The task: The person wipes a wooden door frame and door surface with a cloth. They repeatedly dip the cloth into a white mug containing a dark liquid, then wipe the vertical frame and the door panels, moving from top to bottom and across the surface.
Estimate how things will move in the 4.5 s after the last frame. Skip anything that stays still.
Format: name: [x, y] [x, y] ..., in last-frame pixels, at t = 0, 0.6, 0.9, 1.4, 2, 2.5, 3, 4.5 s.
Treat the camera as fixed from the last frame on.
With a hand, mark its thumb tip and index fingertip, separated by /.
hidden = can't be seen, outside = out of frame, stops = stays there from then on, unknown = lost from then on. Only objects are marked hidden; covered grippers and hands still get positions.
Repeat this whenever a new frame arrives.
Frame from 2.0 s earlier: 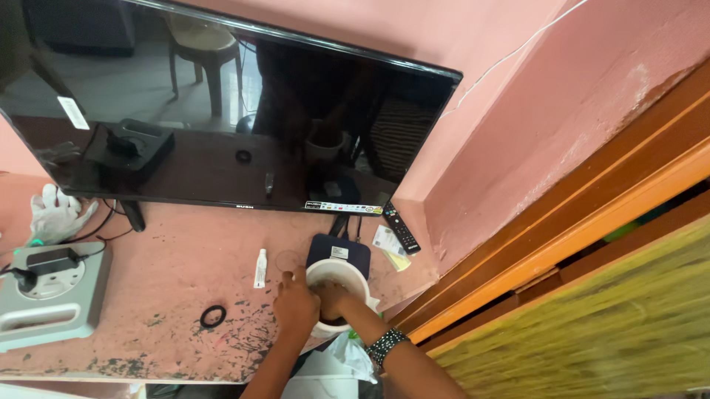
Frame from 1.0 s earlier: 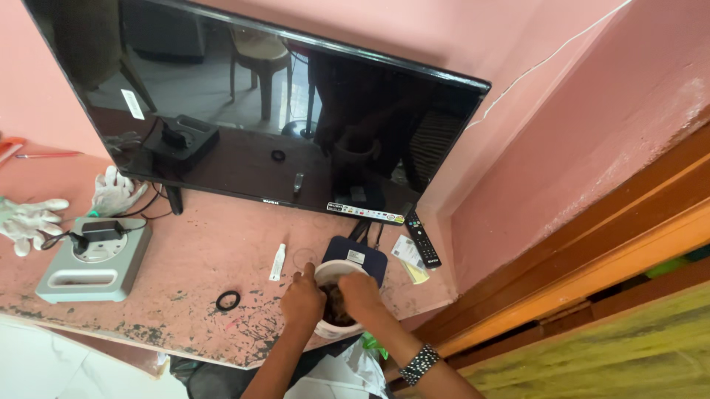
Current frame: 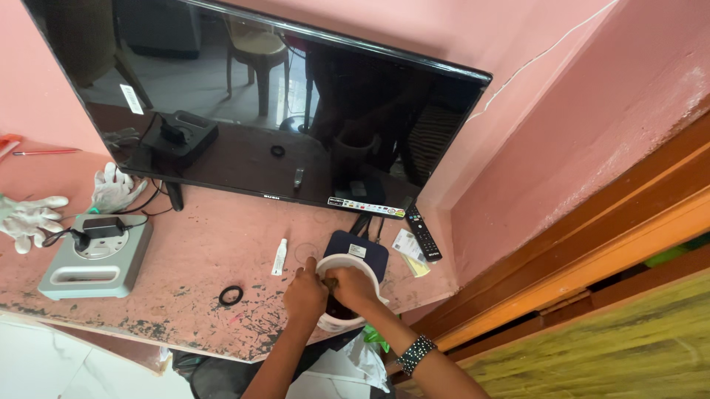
yellow and black patterned cloth: [331, 284] [340, 274] [347, 288] [349, 294] [332, 283] [332, 283] [346, 287] [328, 280]
right hand: [333, 284]/[327, 280] [342, 287]/[339, 264] [345, 273]/[340, 262] [338, 270]/[341, 268] [331, 257]/[340, 289] [331, 263]/[340, 289] [344, 277]/[343, 262] [323, 274]/[331, 284]

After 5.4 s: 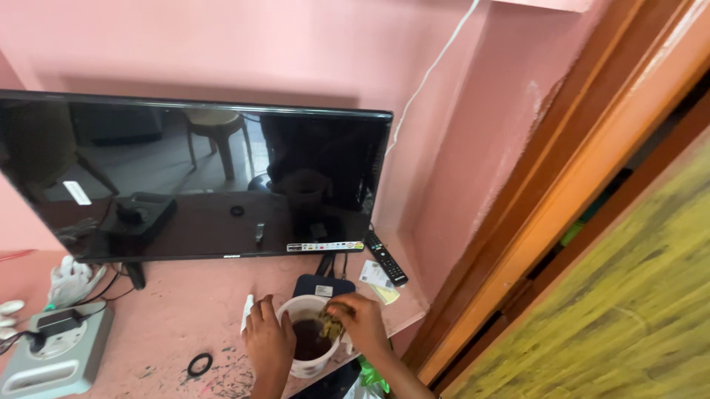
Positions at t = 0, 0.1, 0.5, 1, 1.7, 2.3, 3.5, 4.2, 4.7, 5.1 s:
yellow and black patterned cloth: [331, 324] [345, 310] [402, 297] [467, 292] [555, 313] [669, 214] outside outside outside outside
left hand: [287, 312]/[272, 296] [309, 306]/[298, 296] [392, 315]/[385, 303] [420, 283]/[420, 283] [609, 268]/[602, 256] [633, 192]/[646, 180] [608, 124]/[591, 113] [524, 117]/[512, 121] [518, 127]/[510, 133] [617, 162]/[587, 142]
right hand: [330, 310]/[330, 302] [350, 297]/[350, 290] [415, 290]/[416, 288] [540, 294]/[531, 292] [549, 304]/[549, 287] [699, 219]/outside outside unknown

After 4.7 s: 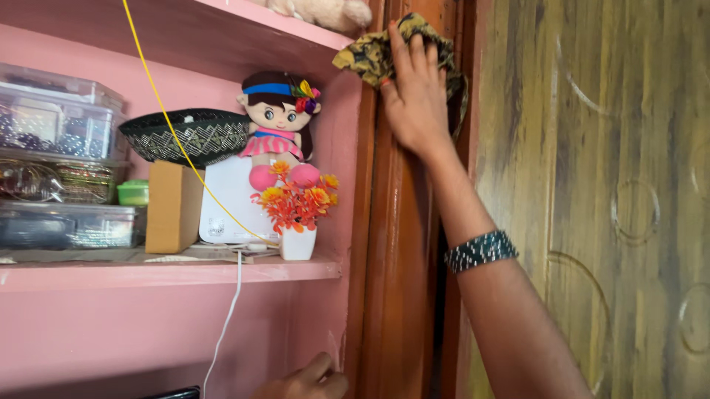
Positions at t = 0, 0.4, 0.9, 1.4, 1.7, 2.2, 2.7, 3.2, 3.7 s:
yellow and black patterned cloth: [405, 61] [401, 135] [409, 52] [417, 75] [417, 83] [425, 224] [438, 154] [402, 90] [399, 271]
left hand: [329, 385]/[323, 394] outside [394, 234]/[386, 227] [435, 125]/[428, 62] [433, 137]/[431, 76] [427, 264]/[431, 232] [436, 186]/[442, 159] [405, 113]/[398, 66] [401, 302]/[401, 257]
right hand: [387, 83]/[397, 24] [380, 157]/[395, 103] [380, 66]/[407, 16] [492, 37]/[462, 20] [500, 44]/[508, 22] [501, 76]/[510, 46] [504, 76]/[517, 48] [495, 80]/[522, 55] [493, 85]/[519, 61]

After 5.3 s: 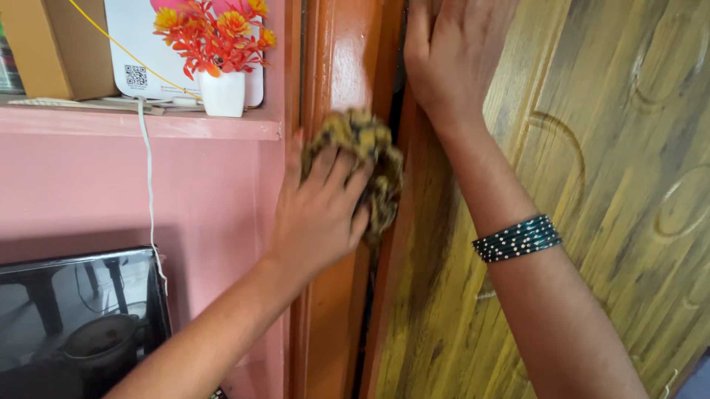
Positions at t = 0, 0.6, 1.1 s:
yellow and black patterned cloth: [355, 164] [302, 320] [313, 236]
left hand: [365, 211]/[363, 165] [326, 348]/[312, 324] [339, 262]/[315, 232]
right hand: [424, 5]/outside [417, 84]/[449, 31] [433, 92]/[469, 43]

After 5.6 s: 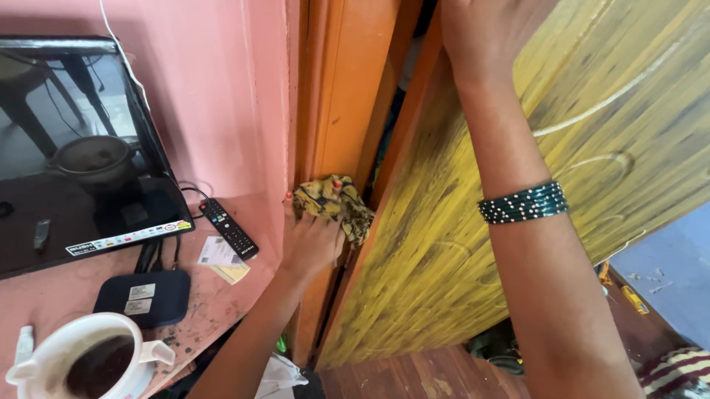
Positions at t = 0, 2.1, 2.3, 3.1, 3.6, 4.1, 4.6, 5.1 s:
yellow and black patterned cloth: [333, 206] [327, 256] [331, 262] [307, 234] [306, 262] [319, 225] [451, 51] outside
left hand: [338, 231]/[338, 212] [334, 275]/[333, 273] [335, 281]/[338, 272] [322, 255]/[313, 229] [324, 267]/[307, 235] [355, 248]/[319, 172] outside outside

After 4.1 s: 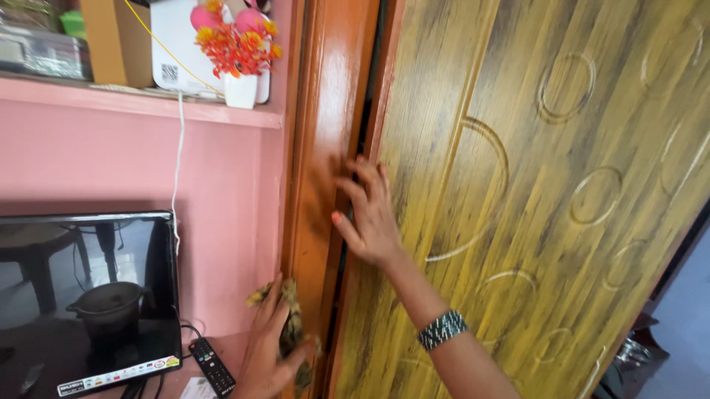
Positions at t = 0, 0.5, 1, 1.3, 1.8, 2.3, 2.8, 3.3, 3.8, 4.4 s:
yellow and black patterned cloth: [288, 321] [344, 208] [364, 89] [372, 81] outside outside outside outside [312, 33] outside
left hand: [315, 339]/[291, 283] [349, 189]/[352, 165] [350, 125]/[345, 87] [350, 125]/[351, 80] [347, 135]/[352, 88] [346, 139]/[348, 92] [348, 138]/[349, 89] [348, 140]/[349, 95] stops
right hand: [334, 212]/[338, 180] [345, 188]/[357, 151] [378, 60]/[375, 43] [399, 46]/[396, 25] outside outside outside outside outside [337, 13]/outside

